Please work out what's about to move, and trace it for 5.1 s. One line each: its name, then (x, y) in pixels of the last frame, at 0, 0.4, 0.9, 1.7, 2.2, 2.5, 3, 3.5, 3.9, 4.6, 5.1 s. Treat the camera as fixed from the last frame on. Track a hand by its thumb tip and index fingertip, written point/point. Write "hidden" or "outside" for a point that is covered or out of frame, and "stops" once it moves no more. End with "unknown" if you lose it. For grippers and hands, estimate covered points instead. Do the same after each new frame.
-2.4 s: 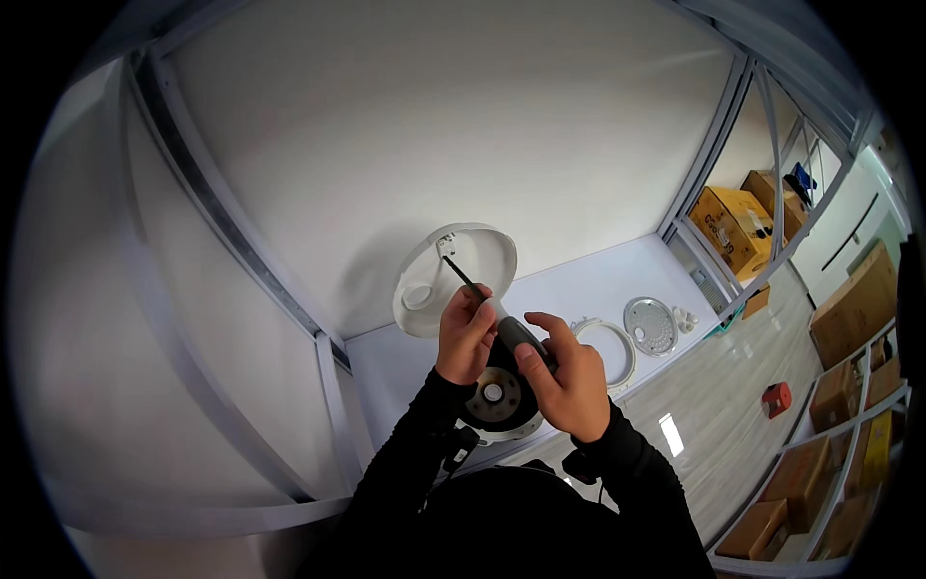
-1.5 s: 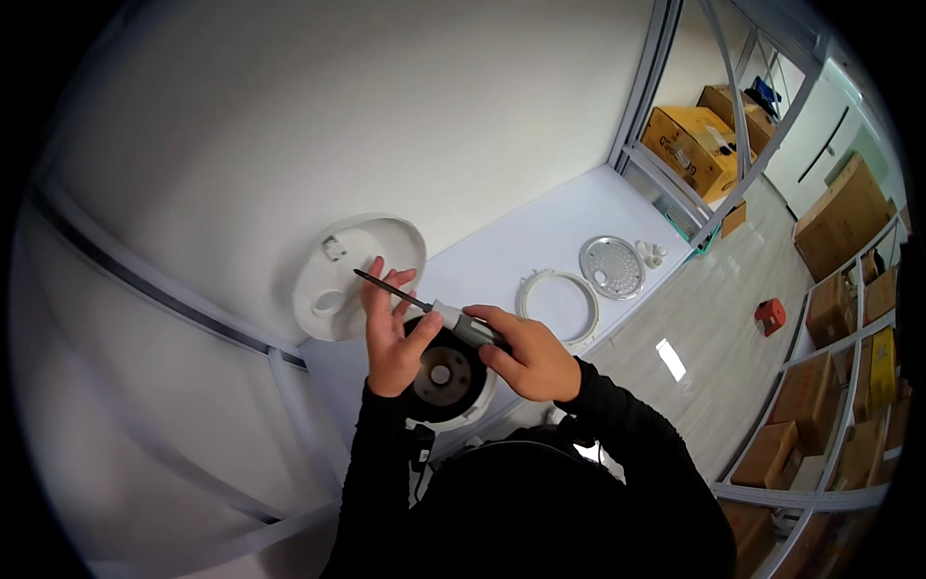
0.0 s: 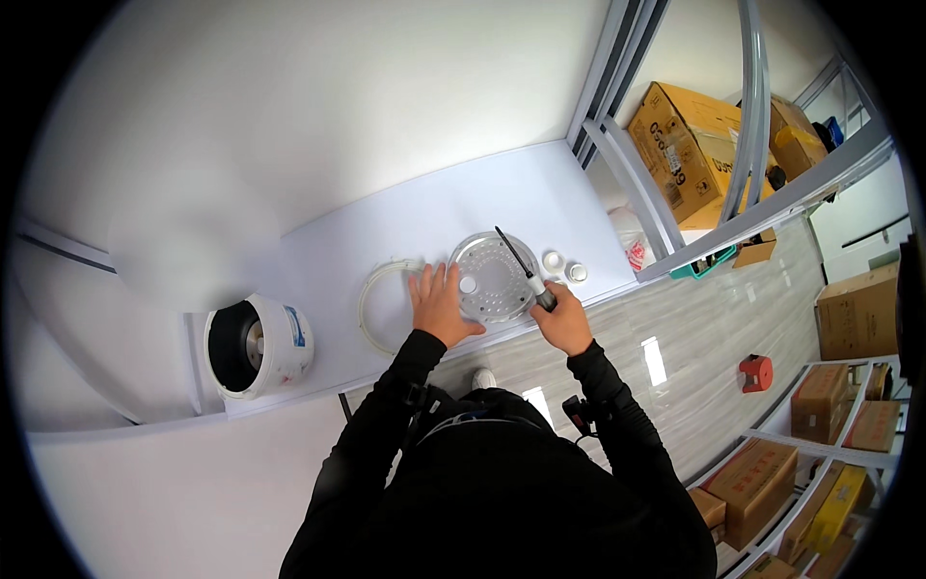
grey-handled screwdriver: (534, 279) (527, 272) (530, 260) (459, 271) (435, 289) (437, 289) (442, 285) (440, 287) (439, 287) (458, 291) (463, 287)
round perforated metal plate: (492, 276) (492, 277) (492, 275) (421, 298) (402, 314) (403, 312) (404, 309) stops
left hand: (481, 329)/(452, 265) (481, 327)/(452, 266) (482, 324)/(462, 267) (423, 346)/(386, 291) (406, 361)/(371, 310) (403, 359)/(372, 306) (403, 356)/(374, 302) (404, 355)/(373, 300) (407, 355)/(375, 304) (407, 336)/(402, 316) (437, 323)/(436, 318)
right hand: (533, 307)/(543, 290) (528, 299)/(538, 290) (528, 290)/(539, 287) (464, 302)/(477, 298) (442, 321)/(455, 315) (441, 322)/(454, 317) (443, 317)/(456, 313) (442, 318)/(457, 314) (443, 317)/(459, 311) (457, 321)/(474, 310) (482, 321)/(486, 292)

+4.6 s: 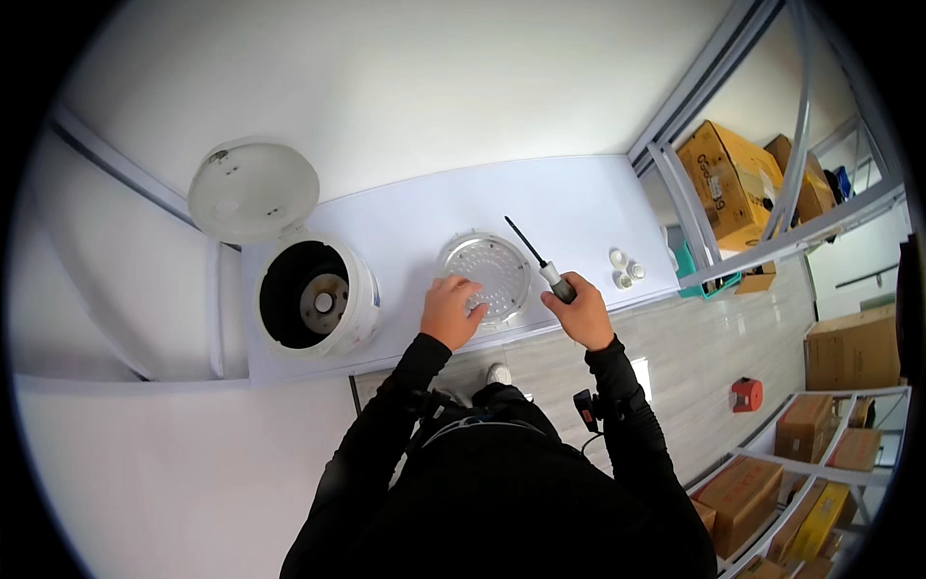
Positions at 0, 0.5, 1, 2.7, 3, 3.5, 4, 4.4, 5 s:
grey-handled screwdriver: (547, 269) (564, 263) (571, 275) (502, 425) (562, 365) (595, 290) (563, 291) (556, 289) (545, 286)
left hand: (482, 309)/(479, 289) (507, 301)/(507, 297) (476, 265)/(478, 265) (413, 423)/(421, 417) (478, 368)/(480, 363) (524, 314)/(512, 297) (509, 309)/(506, 304) stops
right hand: (545, 296)/(558, 289) (579, 296)/(583, 271) (591, 294)/(587, 271) (531, 448)/(525, 424) (606, 365)/(606, 348) (620, 275)/(626, 258) (568, 277)/(579, 266) (558, 274)/(569, 263) (537, 285)/(546, 267)

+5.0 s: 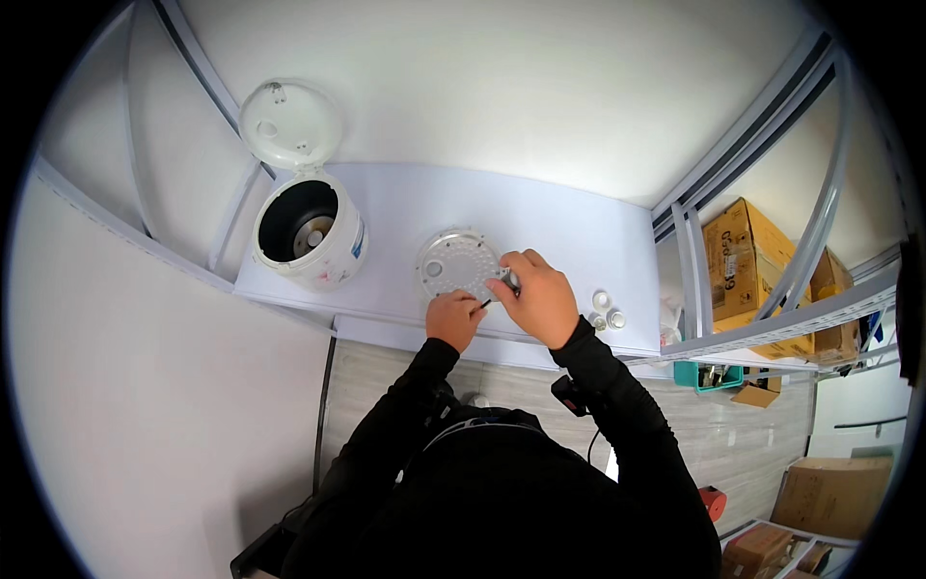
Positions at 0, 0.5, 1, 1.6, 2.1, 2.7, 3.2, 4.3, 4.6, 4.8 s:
grey-handled screwdriver: (502, 287) (488, 282) hidden hidden (487, 291) (489, 287) (490, 289) (492, 283) (510, 265) (512, 265)
left hand: (482, 311)/(479, 308) (481, 309)/(476, 307) (481, 310)/(477, 307) (483, 311)/(478, 307) (482, 310)/(479, 306) (483, 313)/(480, 309) (485, 312)/(480, 309) (484, 313)/(480, 310) (471, 315)/(469, 311) (457, 315)/(457, 311)
right hand: (493, 283)/(509, 269) (479, 280)/(488, 259) (487, 299)/(482, 282) (474, 284)/(497, 266) (476, 285)/(494, 262) (488, 283)/(499, 263) (490, 285)/(502, 270) (488, 283)/(505, 269) (517, 253)/(536, 244) (522, 251)/(539, 241)

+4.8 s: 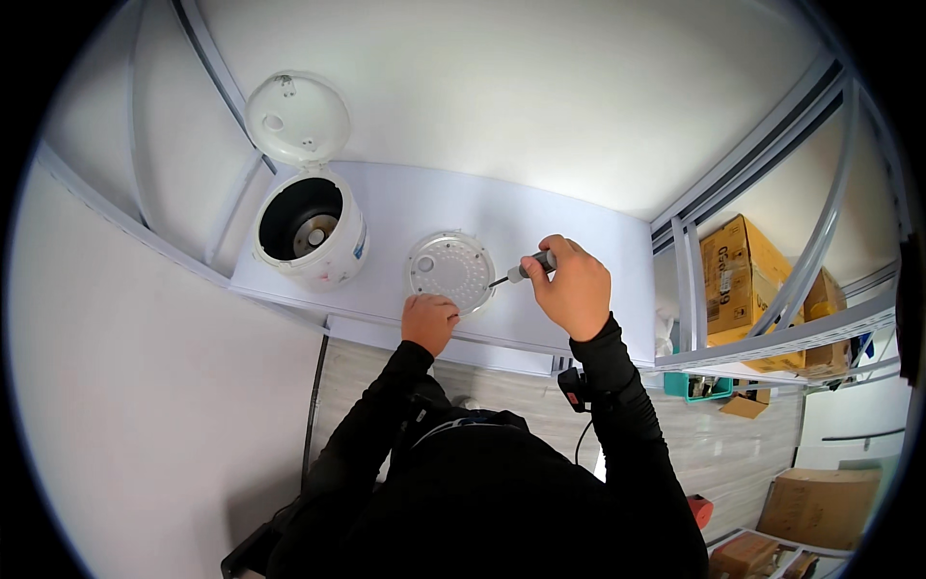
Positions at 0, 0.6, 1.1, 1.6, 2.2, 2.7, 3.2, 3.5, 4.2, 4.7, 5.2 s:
grey-handled screwdriver: (517, 274) (514, 287) (554, 287) (548, 290) (531, 289) (497, 284) (491, 301) (507, 313) (511, 295) (499, 296) (494, 299)
left hand: (455, 320)/(455, 316) (463, 294)/(465, 292) (469, 288)/(467, 290) (469, 259)/(471, 260) (450, 263)/(460, 266) (424, 249)/(435, 252) (430, 241)/(441, 250) (448, 258)/(459, 262) (472, 313)/(480, 290) (461, 322)/(478, 304) (458, 321)/(477, 306)
right hand: (528, 261)/(545, 251) (530, 280)/(544, 267) (567, 285)/(582, 273) (572, 293)/(584, 280) (565, 300)/(580, 291) (533, 306)/(551, 297) (512, 334)/(531, 320) (540, 337)/(550, 337) (518, 299)/(535, 293) (509, 293)/(524, 288) (503, 297)/(518, 291)

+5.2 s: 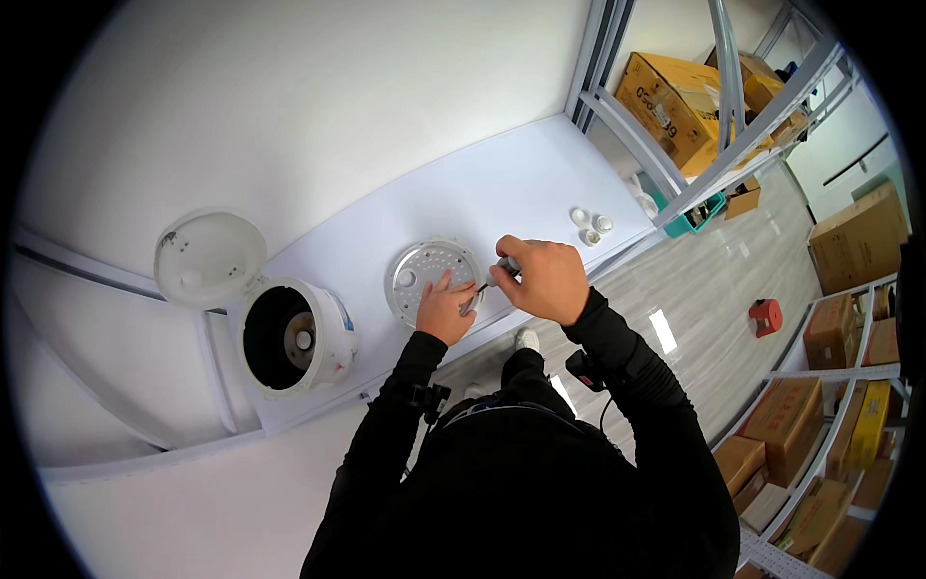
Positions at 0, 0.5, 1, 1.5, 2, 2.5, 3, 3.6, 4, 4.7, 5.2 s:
grey-handled screwdriver: (493, 278) (488, 275) (482, 277) (476, 282) (479, 282) (476, 284) (476, 283) (477, 280) (479, 277) (494, 259) (497, 263)
left hand: (471, 314)/(476, 289) (473, 314)/(478, 286) (473, 315)/(477, 288) (474, 316)/(477, 288) (474, 315)/(478, 287) (475, 315)/(478, 288) (475, 315)/(478, 288) (474, 315)/(478, 288) (475, 317)/(478, 289) (449, 325)/(470, 311) (460, 307)/(465, 298)
right hand: (499, 271)/(508, 256) (489, 270)/(498, 257) (479, 265)/(498, 243) (469, 273)/(483, 248) (469, 270)/(485, 249) (469, 267)/(484, 248) (482, 272)/(490, 253) (472, 270)/(485, 253) (477, 271)/(487, 252) (495, 239)/(512, 232) (505, 239)/(521, 234)

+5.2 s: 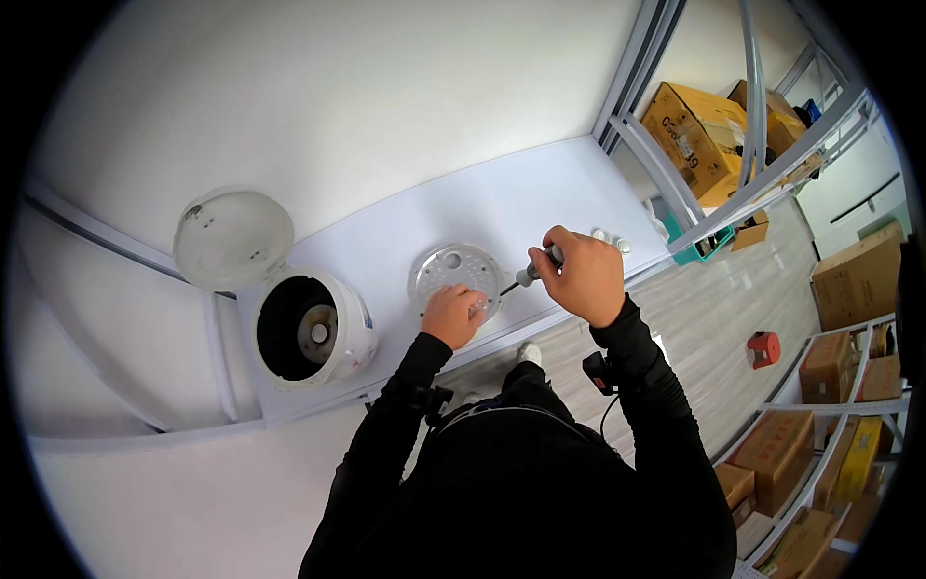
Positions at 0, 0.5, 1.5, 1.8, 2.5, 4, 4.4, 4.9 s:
grey-handled screwdriver: (527, 275) (546, 278) (511, 297) (515, 306) (533, 291) (515, 287) stops
left hand: (479, 315)/(484, 306) (489, 302)/(487, 299) (430, 284)/(439, 284) (432, 286)/(441, 287) (463, 280)/(470, 276) (497, 320)/(497, 303) stops
right hand: (536, 252)/(552, 249) (561, 256)/(576, 253) (561, 292)/(568, 287) (561, 307)/(571, 300) (567, 305)/(583, 284) (523, 281)/(536, 263) stops

